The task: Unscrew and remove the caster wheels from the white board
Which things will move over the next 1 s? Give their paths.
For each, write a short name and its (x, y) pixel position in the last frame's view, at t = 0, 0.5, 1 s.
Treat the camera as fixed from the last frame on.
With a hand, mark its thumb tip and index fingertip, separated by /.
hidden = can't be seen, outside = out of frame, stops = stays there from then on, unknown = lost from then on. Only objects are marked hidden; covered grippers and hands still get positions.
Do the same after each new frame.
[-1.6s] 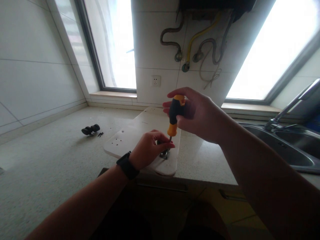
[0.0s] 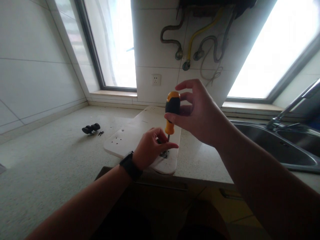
right hand: (166, 117)/(173, 92) (168, 112)/(165, 100) (166, 115)/(167, 93)

